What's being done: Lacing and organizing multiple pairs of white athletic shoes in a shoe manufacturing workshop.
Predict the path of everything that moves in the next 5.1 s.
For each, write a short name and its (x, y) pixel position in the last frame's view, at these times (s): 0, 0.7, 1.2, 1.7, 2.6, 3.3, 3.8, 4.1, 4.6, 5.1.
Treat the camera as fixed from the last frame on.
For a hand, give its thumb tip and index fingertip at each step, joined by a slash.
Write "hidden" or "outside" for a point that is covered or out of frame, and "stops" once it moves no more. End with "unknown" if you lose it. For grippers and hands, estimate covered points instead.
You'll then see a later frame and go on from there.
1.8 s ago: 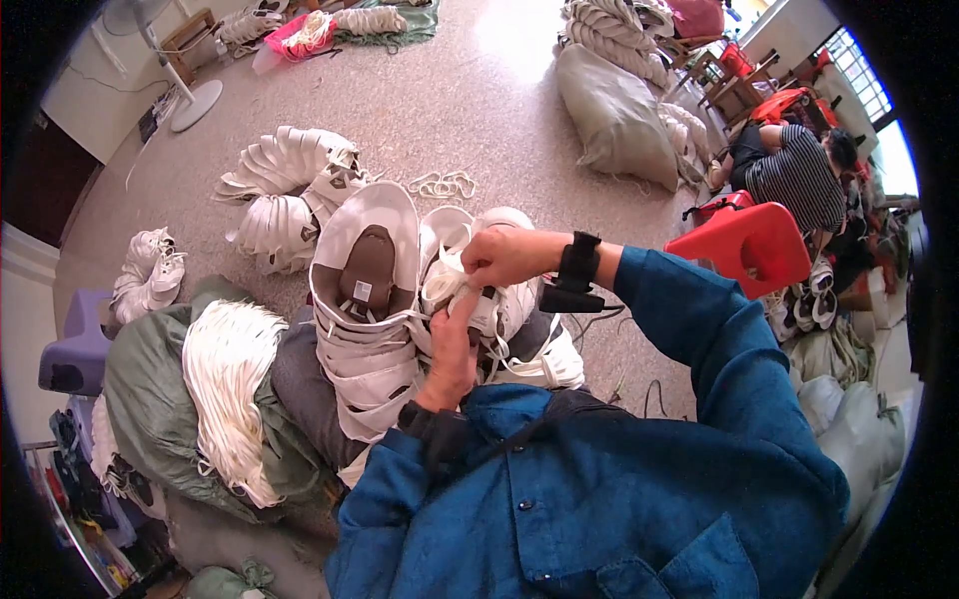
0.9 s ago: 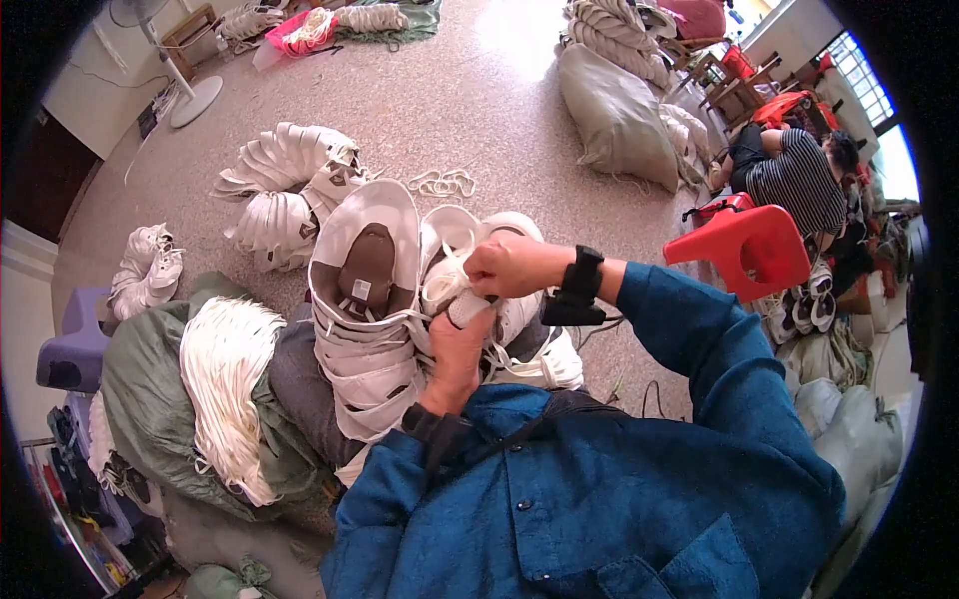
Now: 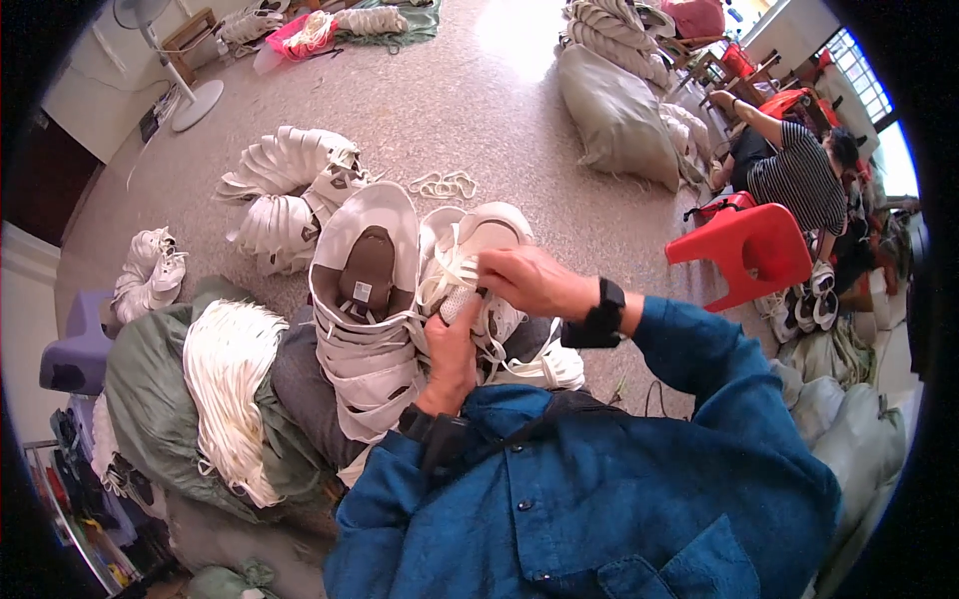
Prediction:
white shoelace: (453, 273) (459, 276) (488, 291) (482, 288) (476, 280) (477, 272) (487, 285) stops
left hand: (479, 299)/(473, 286) (465, 290)/(472, 289) (452, 294)/(462, 285) (454, 288)/(463, 281) (451, 297)/(451, 275) (469, 283)/(464, 275) (457, 284)/(454, 276) (478, 318)/(469, 307) (479, 322)/(475, 306) (469, 305)/(471, 301)
right hand: (486, 294)/(494, 286) (493, 308)/(501, 303) (595, 312)/(603, 319) (545, 294)/(543, 288) (501, 296)/(502, 288) (492, 296)/(494, 288) (526, 312)/(517, 320) (522, 295)/(507, 307) (525, 292)/(507, 301) (508, 273)/(496, 285)

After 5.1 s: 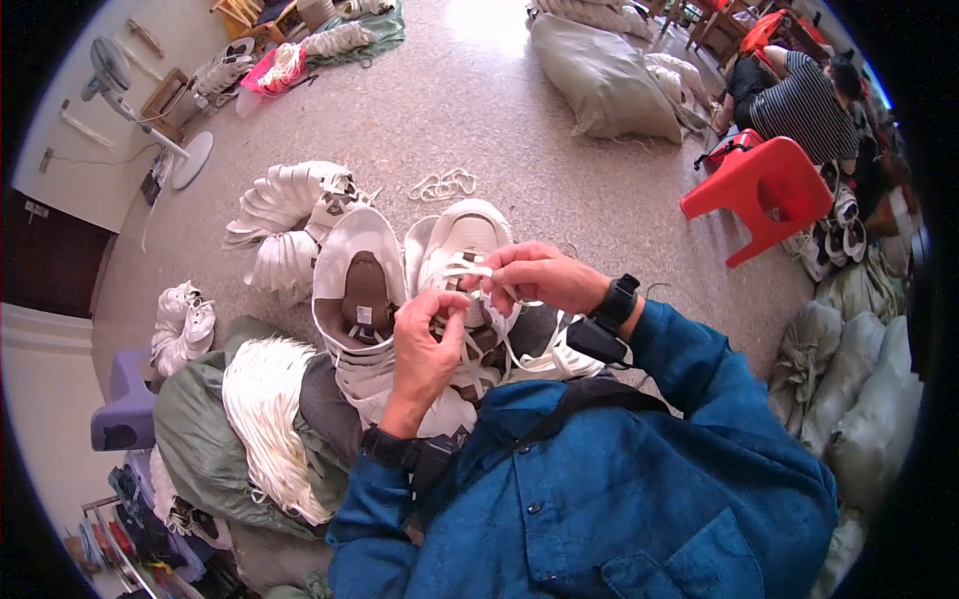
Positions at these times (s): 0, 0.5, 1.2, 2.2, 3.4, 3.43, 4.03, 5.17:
white shoelace: (477, 285) (499, 280) (515, 274) (467, 283) (426, 293) (424, 285) (442, 295) (456, 285)
left hand: (463, 312)/(463, 308) (462, 343)/(453, 324) (456, 303)/(464, 296) (457, 305)/(467, 294) (483, 315)/(473, 297) (482, 315)/(471, 298) (467, 325)/(470, 311) (397, 284)/(395, 282)
right hand: (494, 274)/(485, 287) (595, 276)/(584, 282) (743, 221)/(738, 213) (485, 299)/(490, 299) (408, 266)/(417, 264) (376, 256)/(386, 257) (475, 279)/(480, 269) (522, 320)/(528, 320)

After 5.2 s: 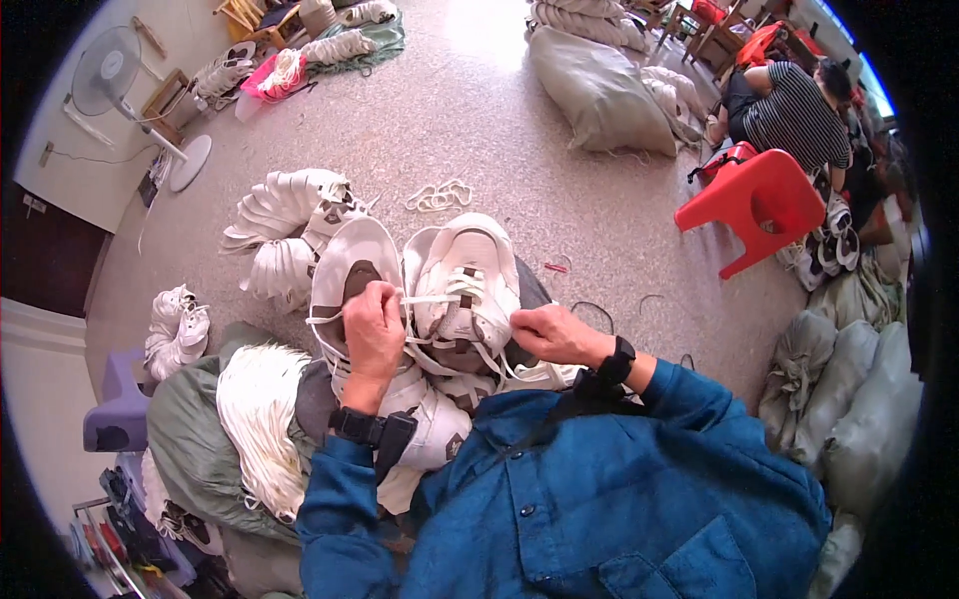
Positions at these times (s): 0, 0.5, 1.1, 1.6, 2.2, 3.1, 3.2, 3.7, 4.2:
white athletic shoe upper: (468, 292) (470, 287) (472, 282) (472, 282) (469, 283) (465, 282) (466, 282) (453, 287) (448, 289)
white shoelace: (453, 297) (474, 296) (492, 292) (489, 296) (480, 294) (475, 289) (474, 288) (457, 305) (449, 302)
left hand: (394, 295)/(392, 293) (452, 325)/(451, 306) (479, 318)/(481, 304) (481, 319)/(483, 306) (481, 318)/(484, 303) (481, 311)/(485, 296) (479, 308)/(483, 294) (377, 356)/(388, 355) (438, 339)/(431, 330)
right hand: (517, 331)/(523, 331) (596, 253)/(585, 282) (720, 214)/(709, 207) (536, 329)/(526, 329) (508, 305)/(509, 311) (498, 315)/(506, 300) (496, 328)/(507, 298) (497, 321)/(495, 285) (490, 290)/(486, 279)

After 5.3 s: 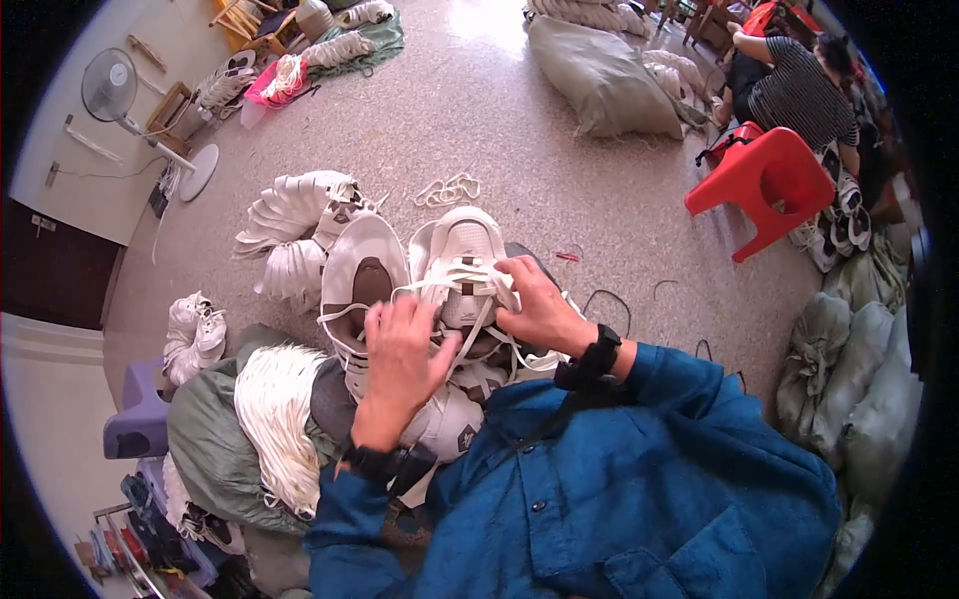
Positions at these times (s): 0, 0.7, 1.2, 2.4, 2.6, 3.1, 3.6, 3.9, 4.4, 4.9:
white shoelace: (462, 291) (457, 292) (452, 275) (472, 264) (467, 269) (472, 275) (488, 286) (469, 290) (470, 306) (485, 327)
left hand: (447, 344)/(437, 318) (430, 313)/(422, 291) (410, 311)/(415, 289) (432, 287)/(434, 284) (443, 299)/(436, 293) (432, 306)/(429, 303) (437, 295)/(430, 290) (437, 285)/(431, 274) (438, 299)/(431, 274) (473, 317)/(469, 307)
right hand: (503, 309)/(501, 271) (496, 310)/(489, 275) (477, 246)/(466, 250) (546, 255)/(538, 249) (498, 280)/(488, 271) (465, 319)/(472, 315) (626, 316)/(631, 314) (516, 294)/(513, 284) (524, 339)/(527, 337) (518, 364)/(523, 361)

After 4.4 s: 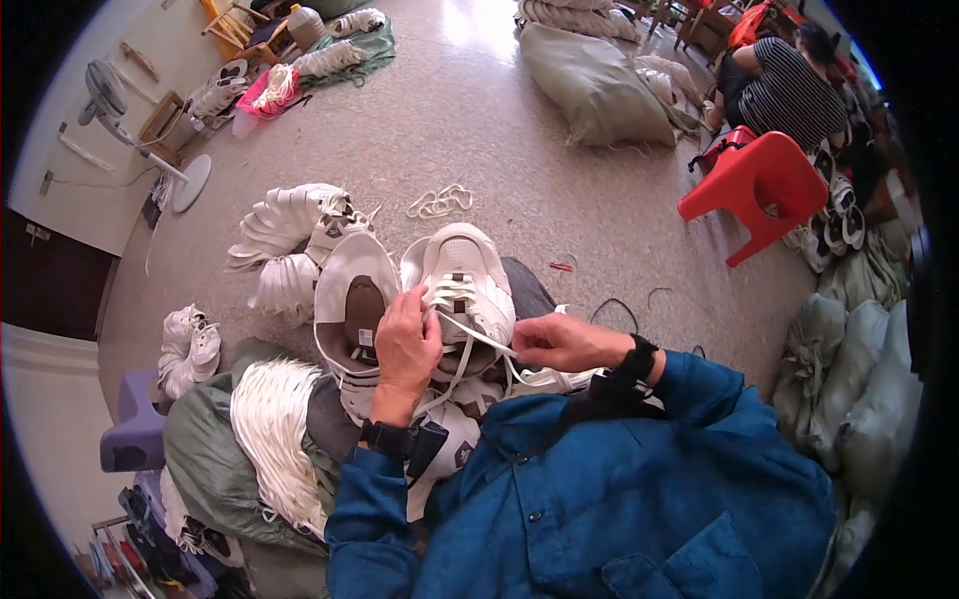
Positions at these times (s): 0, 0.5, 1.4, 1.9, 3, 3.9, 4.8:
white shoelace: (465, 323) (480, 344) (466, 318) (477, 303) (469, 301) (463, 310) (462, 297)
left hand: (433, 316)/(425, 291) (468, 334)/(464, 324) (346, 322)/(360, 340) (391, 339)/(390, 323) (484, 332)/(483, 317) (454, 341)/(453, 341) (445, 360)/(443, 356)
right hand: (519, 356)/(522, 353) (514, 381)/(518, 377) (559, 331)/(567, 347) (699, 215)/(678, 236) (511, 316)/(510, 310) (499, 340)/(504, 306) (482, 328)/(486, 319)

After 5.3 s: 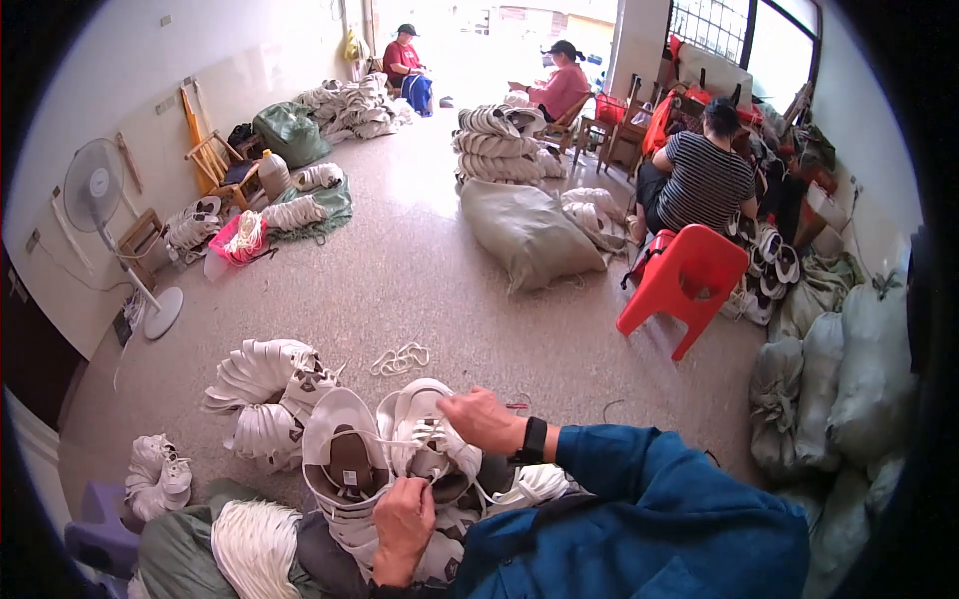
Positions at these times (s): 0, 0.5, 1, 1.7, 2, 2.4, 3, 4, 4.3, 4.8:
white shoelace: (424, 439) (433, 444) (428, 446) (428, 446) (431, 450) (433, 457) (423, 440) (376, 446) (426, 432) (431, 429)
left hand: (429, 490)/(425, 488) (424, 451)/(433, 449) (408, 456)/(416, 454) (410, 478)/(421, 474) (386, 512)/(390, 514) (403, 530)/(395, 532) (403, 471)/(392, 441) (319, 467)/(321, 444) (374, 463)/(377, 453) (399, 451)/(397, 452)
right hand: (448, 422)/(448, 417) (454, 456)/(455, 453) (443, 458)/(450, 457) (455, 457)/(461, 447) (461, 455)/(460, 440) (459, 461)/(458, 448) (465, 455)/(463, 441) (408, 442)/(405, 428) (470, 376)/(459, 390) (484, 388)/(477, 395)

